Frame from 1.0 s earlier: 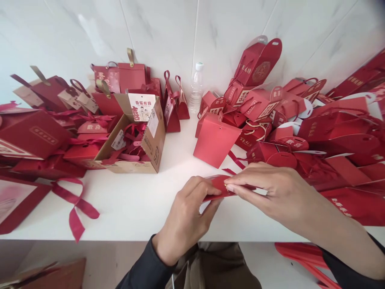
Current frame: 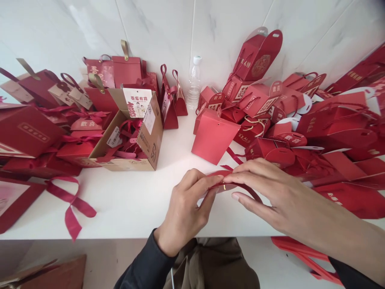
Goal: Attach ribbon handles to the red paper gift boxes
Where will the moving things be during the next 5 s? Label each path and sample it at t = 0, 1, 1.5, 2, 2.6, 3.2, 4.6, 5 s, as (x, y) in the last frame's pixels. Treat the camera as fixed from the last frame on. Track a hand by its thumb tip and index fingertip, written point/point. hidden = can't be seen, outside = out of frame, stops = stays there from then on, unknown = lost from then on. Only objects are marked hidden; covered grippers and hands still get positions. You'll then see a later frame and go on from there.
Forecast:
red gift box with oval picture: (218, 180) (216, 181) (214, 184) (213, 186) (213, 186) (211, 185) (217, 186) (219, 185)
dark red ribbon handle: (244, 187) (235, 188) (226, 169) (225, 174) (226, 173) (227, 171) (231, 170) (232, 171)
left hand: (215, 189)/(226, 178) (208, 180)/(217, 172) (209, 179)/(219, 175) (210, 178)/(219, 175) (212, 179)/(220, 176) (219, 183)/(222, 176) (219, 179)/(223, 176) (223, 182)/(225, 176)
right hand: (235, 191)/(224, 183) (240, 194)/(244, 206) (226, 176)/(226, 176) (231, 177)/(228, 181) (231, 175)/(230, 177) (230, 173)/(231, 178) (232, 176)/(236, 179) (234, 177)/(238, 181)

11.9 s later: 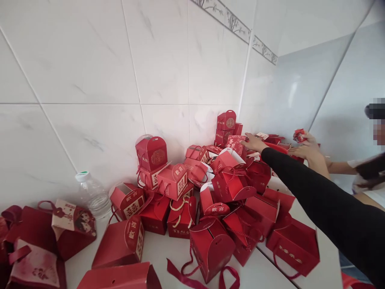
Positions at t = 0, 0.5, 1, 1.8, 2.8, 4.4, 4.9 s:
red gift box with gold floral print: (237, 145) (219, 192) outside hidden hidden hidden hidden

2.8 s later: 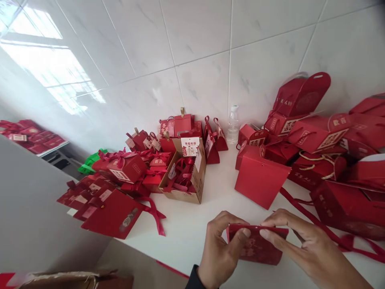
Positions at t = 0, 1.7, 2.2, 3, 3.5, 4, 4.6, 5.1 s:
red gift box with gold floral print: (257, 243) (253, 242) (251, 244) (250, 241) (259, 233) stops
dark red ribbon handle: hidden hidden (176, 171) (208, 217) (285, 253) (329, 281) (327, 281) outside
right hand: (262, 231)/(263, 233) (259, 235)/(260, 236) (258, 235)/(260, 236) (272, 260)/(261, 243) (285, 252)/(274, 250) (294, 261)/(283, 261) (291, 261)/(280, 266) outside

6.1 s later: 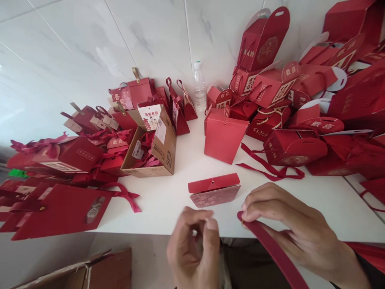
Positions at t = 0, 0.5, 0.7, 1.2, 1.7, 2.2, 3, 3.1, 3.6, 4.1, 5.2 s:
red gift box with gold floral print: (214, 190) (214, 186) (214, 184) (217, 184) (219, 181) (218, 182) (221, 190) (221, 190) (224, 192) stops
dark red ribbon handle: (274, 249) (240, 241) (238, 238) (242, 231) (230, 229) (238, 229) (233, 227) (222, 223) (252, 236) (291, 242) (290, 264)
left hand: (210, 212)/(208, 213) (207, 189)/(203, 182) (205, 190)/(201, 177) (202, 195)/(208, 182) (205, 187)/(211, 185) (210, 186)/(216, 180) (217, 194)/(224, 192) (217, 196)/(225, 192) (217, 200)/(222, 186) (226, 216)/(236, 218) (225, 229)/(236, 234)
right hand: (252, 218)/(246, 222) (236, 203)/(227, 204) (237, 200)/(227, 202) (238, 196)/(229, 196) (229, 196)/(218, 196) (239, 191)/(232, 191) (235, 194)/(230, 194) (232, 193)/(229, 194) (236, 200)/(232, 199) (243, 219)/(240, 215) (248, 238)/(245, 236)

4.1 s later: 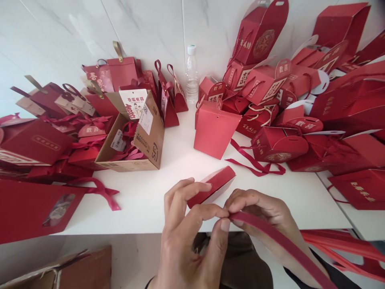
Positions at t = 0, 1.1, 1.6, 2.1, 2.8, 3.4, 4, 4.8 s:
dark red ribbon handle: (282, 241) (280, 265) (307, 287) (296, 283) (276, 282) (237, 247) (236, 243) (236, 242)
left hand: (215, 215)/(226, 216) (213, 230)/(225, 234) unknown
right hand: (233, 218)/(230, 214) (237, 238)/(235, 237) (256, 280)/outside (254, 269)/(257, 281) (249, 262)/(252, 266) (230, 208)/(225, 210) (233, 204)/(227, 206) (233, 204)/(226, 206)

